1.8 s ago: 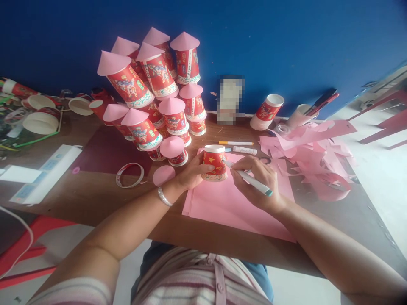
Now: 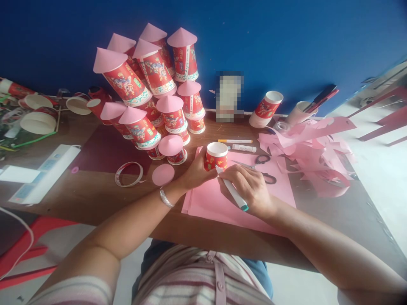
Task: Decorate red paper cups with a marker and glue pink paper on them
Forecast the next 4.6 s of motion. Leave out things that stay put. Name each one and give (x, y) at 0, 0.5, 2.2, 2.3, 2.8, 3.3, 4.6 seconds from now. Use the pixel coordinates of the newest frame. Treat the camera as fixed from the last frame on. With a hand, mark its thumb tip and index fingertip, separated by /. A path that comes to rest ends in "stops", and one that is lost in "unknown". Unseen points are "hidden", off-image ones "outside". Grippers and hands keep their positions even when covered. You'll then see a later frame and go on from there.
white marker with green end: (232, 191) (234, 189) (243, 189) (243, 189) (244, 188) (245, 186) (246, 182)
left hand: (230, 171)/(218, 153) (223, 168)/(215, 154) stops
right hand: (226, 177)/(220, 181) (225, 176)/(220, 179) (231, 172)/(228, 178) (231, 172)/(227, 177) (232, 171)/(227, 174) (233, 170)/(228, 173) (235, 168)/(228, 169)

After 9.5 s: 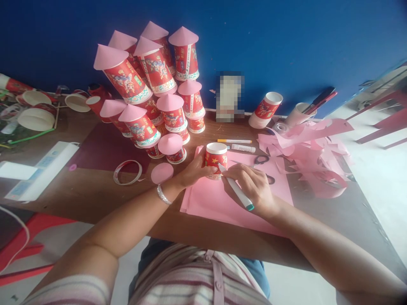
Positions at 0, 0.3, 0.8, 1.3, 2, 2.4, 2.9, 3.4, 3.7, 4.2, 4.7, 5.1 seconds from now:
left hand: (219, 168)/(218, 154) (222, 168)/(219, 154) (224, 169)/(219, 156) (225, 169)/(218, 156) (227, 169)/(218, 156) (227, 170)/(218, 156) (227, 170)/(219, 156) (227, 170)/(219, 156) (225, 173)/(219, 154) (227, 171)/(220, 155) (227, 172)/(220, 155) (218, 166)/(219, 155)

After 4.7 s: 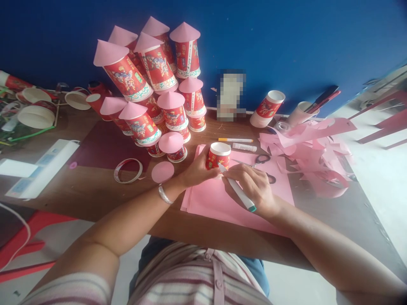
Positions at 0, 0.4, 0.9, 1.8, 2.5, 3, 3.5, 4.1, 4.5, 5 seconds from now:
white marker with green end: (238, 190) (240, 189) (244, 186) (246, 183) (244, 186) (244, 186) (243, 188) (242, 187) (242, 186) (242, 191)
left hand: (228, 171)/(221, 154) (219, 165)/(220, 153) (218, 163)/(222, 154) (218, 168)/(223, 155) stops
right hand: (228, 175)/(223, 179) (229, 174)/(225, 177) (233, 171)/(229, 173) (235, 170)/(228, 170) (232, 172)/(228, 173) (233, 171)/(229, 174) (231, 172)/(228, 176) (232, 172)/(228, 176) (232, 171)/(228, 175) (231, 175)/(227, 179)

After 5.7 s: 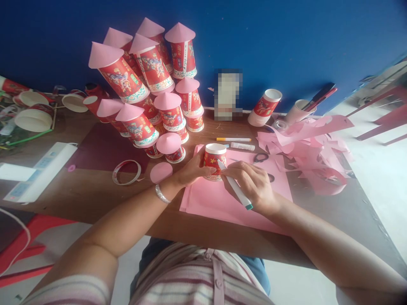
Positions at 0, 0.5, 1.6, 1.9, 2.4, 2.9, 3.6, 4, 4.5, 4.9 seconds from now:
left hand: (218, 170)/(218, 153) (216, 166)/(218, 155) (227, 173)/(220, 152) (222, 169)/(217, 152) (218, 166)/(215, 152) (220, 169)/(215, 153) (225, 172)/(218, 152) (222, 168)/(215, 152) (225, 173)/(217, 152) (226, 171)/(218, 152)

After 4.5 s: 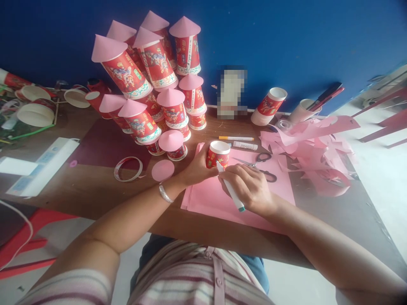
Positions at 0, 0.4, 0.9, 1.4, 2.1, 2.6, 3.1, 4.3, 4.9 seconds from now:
white marker with green end: (231, 189) (231, 187) (235, 191) (236, 196) (236, 180) (234, 178) (241, 175) (235, 192) (238, 190)
left hand: (228, 171)/(220, 151) (228, 170)/(220, 151) (221, 165)/(218, 150) (220, 164)/(219, 153) (222, 158)/(219, 147) unknown
right hand: (226, 177)/(219, 179) (227, 176)/(220, 178) (228, 177)/(223, 180) (227, 184)/(222, 188) (230, 173)/(223, 169) (227, 172)/(221, 166) (232, 170)/(226, 165) (225, 186)/(220, 181) (227, 181)/(223, 179)

